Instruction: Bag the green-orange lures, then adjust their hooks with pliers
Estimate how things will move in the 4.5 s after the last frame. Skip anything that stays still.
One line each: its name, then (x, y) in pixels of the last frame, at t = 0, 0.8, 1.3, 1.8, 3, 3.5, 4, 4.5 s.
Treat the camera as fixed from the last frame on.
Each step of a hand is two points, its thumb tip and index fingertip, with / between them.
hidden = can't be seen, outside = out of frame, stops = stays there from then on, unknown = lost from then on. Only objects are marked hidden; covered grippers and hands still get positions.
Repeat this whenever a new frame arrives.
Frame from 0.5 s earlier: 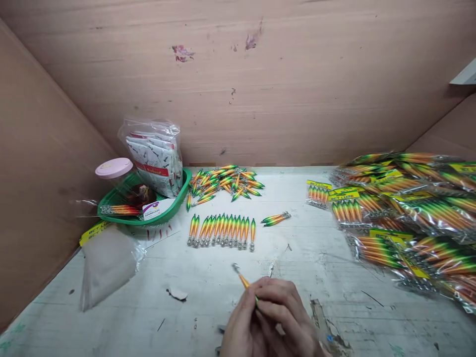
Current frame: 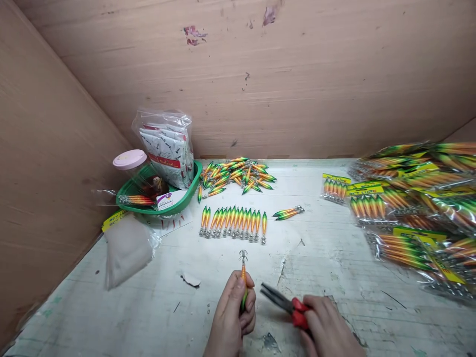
red and black pliers: hidden (304, 304) (303, 305) (305, 303) (273, 331) (279, 336) stops
green-orange lure: (244, 284) (255, 285) (254, 288) (254, 287) (233, 261) (250, 248) (266, 235) (281, 224)
green-orange lure: (286, 211) (286, 211) (286, 211) (286, 211) (286, 211) (285, 214) (303, 228) (313, 260)
green-orange lure: (288, 215) (288, 215) (288, 215) (288, 215) (288, 215) (288, 218) (311, 228) (325, 262)
left hand: (244, 275)/(251, 288) (255, 288)/(262, 291) (256, 292)/(263, 289) (256, 292)/(262, 298) (237, 257)/(244, 266) (282, 233)/(278, 238) (282, 225)/(285, 223) (317, 253)/(299, 237)

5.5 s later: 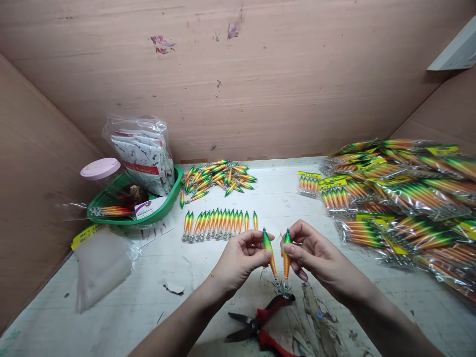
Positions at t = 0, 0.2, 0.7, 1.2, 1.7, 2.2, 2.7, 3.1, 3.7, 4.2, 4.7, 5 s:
green-orange lure: (269, 253) (258, 248) (262, 253) (274, 259) (269, 229) (258, 225) (254, 222) stops
green-orange lure: (286, 255) (293, 251) (299, 253) (305, 257) (277, 228) (268, 225) (259, 222) stops
green-orange lure: hidden hidden hidden hidden hidden hidden hidden hidden hidden (273, 176) (264, 247) (266, 264)
left hand: (280, 255)/(273, 242) (264, 246)/(261, 235) (265, 254)/(265, 230) (275, 264)/(275, 236) (273, 215)/(269, 209) (257, 246)/(257, 224) (243, 199)/(246, 192) (250, 185)/(249, 184) (222, 187)/(226, 185) (223, 184)/(226, 178) (279, 254)/(290, 251) (272, 251)/(278, 252)
right hand: (288, 245)/(292, 246) (294, 241)/(296, 242) (304, 243)/(291, 238) (306, 251)/(291, 244) (267, 212)/(268, 212) unknown

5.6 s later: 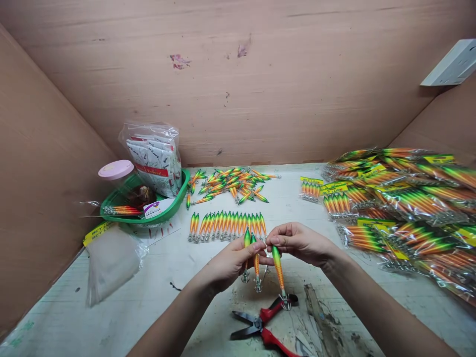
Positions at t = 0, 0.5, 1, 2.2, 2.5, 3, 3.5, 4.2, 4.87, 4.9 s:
red and black pliers: (261, 325) (261, 325) (261, 325) (293, 300) (296, 301) (296, 302) (297, 306) (299, 305) stops
green-orange lure: (277, 267) (283, 267) (272, 258) (252, 290) (254, 292) (253, 293) (253, 295) (255, 294) (229, 279) (224, 273)
green-orange lure: (256, 259) (248, 246) (243, 270) stops
left hand: (266, 244)/(267, 251) (259, 249)/(261, 254) (277, 276)/(278, 252) (252, 293)/(260, 286) (253, 296)/(262, 288) (251, 295)/(264, 297) (250, 303)/(258, 286) (252, 309)/(260, 287) (227, 278)/(238, 284) (223, 274)/(232, 278)
right hand: (272, 242)/(270, 247) (276, 242)/(269, 244) (287, 239)/(281, 236) (295, 314)/(306, 324) (296, 317)/(306, 323) (297, 320)/(312, 329) (297, 321)/(312, 330) (302, 322)/(313, 331) (305, 318)/(314, 326) (305, 317)/(312, 324)

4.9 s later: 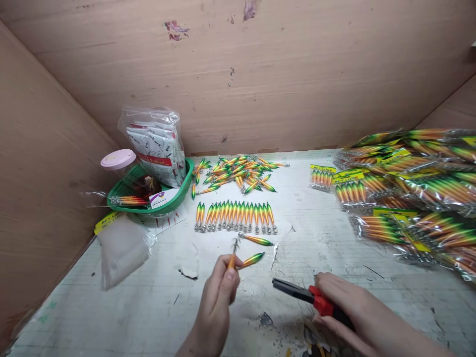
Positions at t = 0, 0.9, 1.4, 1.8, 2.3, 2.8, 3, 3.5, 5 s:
red and black pliers: (314, 297) (283, 311) (290, 307) (297, 304) (307, 299) (309, 296) (308, 296) (308, 298) (353, 282)
green-orange lure: (252, 260) (252, 260) (253, 258) (261, 264) (261, 271) (261, 273) (263, 271) (261, 278) (241, 225)
left hand: (230, 265)/(240, 269) (262, 227)/(267, 232) (253, 250)/(251, 249) (262, 267)/(250, 255) (265, 274)/(271, 266) (260, 281)/(271, 264) (255, 285)/(268, 260) (255, 279)/(266, 269) (250, 230)/(255, 229)
right hand: (316, 308)/(323, 315) (293, 314)/(287, 309) unknown

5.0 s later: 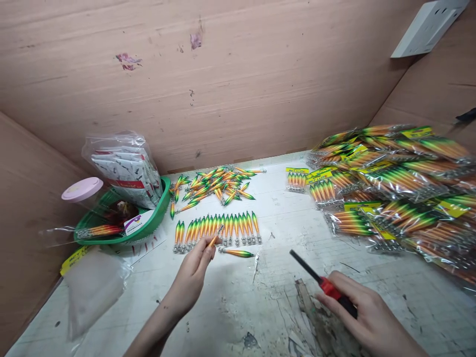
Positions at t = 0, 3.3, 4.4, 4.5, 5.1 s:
red and black pliers: (324, 284) (241, 322) stops
green-orange lure: hidden hidden (237, 247) (242, 261) (244, 274)
green-orange lure: hidden hidden (271, 258) (270, 263) (264, 274)
left hand: (221, 246)/(228, 244) (234, 195)/(230, 191) (240, 247)/(244, 247) (245, 257)/(251, 253) (246, 272)/(256, 263)
right hand: (312, 295)/(322, 309) (251, 283)/(255, 284) (269, 257)/(261, 257) (270, 265)/(264, 263) (267, 277)/(259, 280)

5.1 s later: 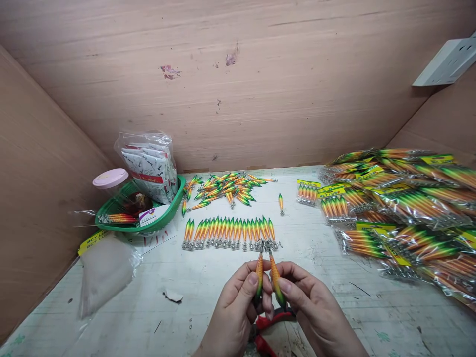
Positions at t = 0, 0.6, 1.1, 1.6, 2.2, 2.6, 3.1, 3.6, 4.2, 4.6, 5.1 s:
green-orange lure: (259, 276) (256, 274) (170, 237) (180, 236) (182, 232) stops
green-orange lure: (276, 280) (274, 276) (290, 236) (280, 233) (278, 233) (278, 233) (278, 233) (278, 233) (278, 233) (278, 233) hidden
green-orange lure: (281, 203) (281, 203) (281, 203) (281, 203) (285, 197) (285, 203) (280, 206) (288, 207) (286, 199) (285, 209) (311, 219)
green-orange lure: hidden hidden hidden hidden hidden hidden hidden (235, 176) (244, 176) (272, 212) (284, 222)
left hand: (262, 273)/(270, 267) (258, 272)/(263, 269) (174, 238)/(177, 236) (173, 234)/(184, 235) (250, 204)/(249, 202) (246, 186)/(245, 183) (238, 181)/(236, 180) (235, 169)/(234, 168) (245, 172)/(240, 166) (274, 204)/(272, 195) (288, 213)/(284, 200)
right hand: (282, 281)/(272, 284) (280, 277)/(269, 279) (295, 234)/(290, 241) (285, 231)/(275, 234) (283, 201)/(287, 197) (282, 201)/(282, 201) (278, 204)/(281, 208) (284, 203)/(283, 205) (283, 196)/(285, 199) (286, 206)/(284, 207) (301, 210)/(294, 209)

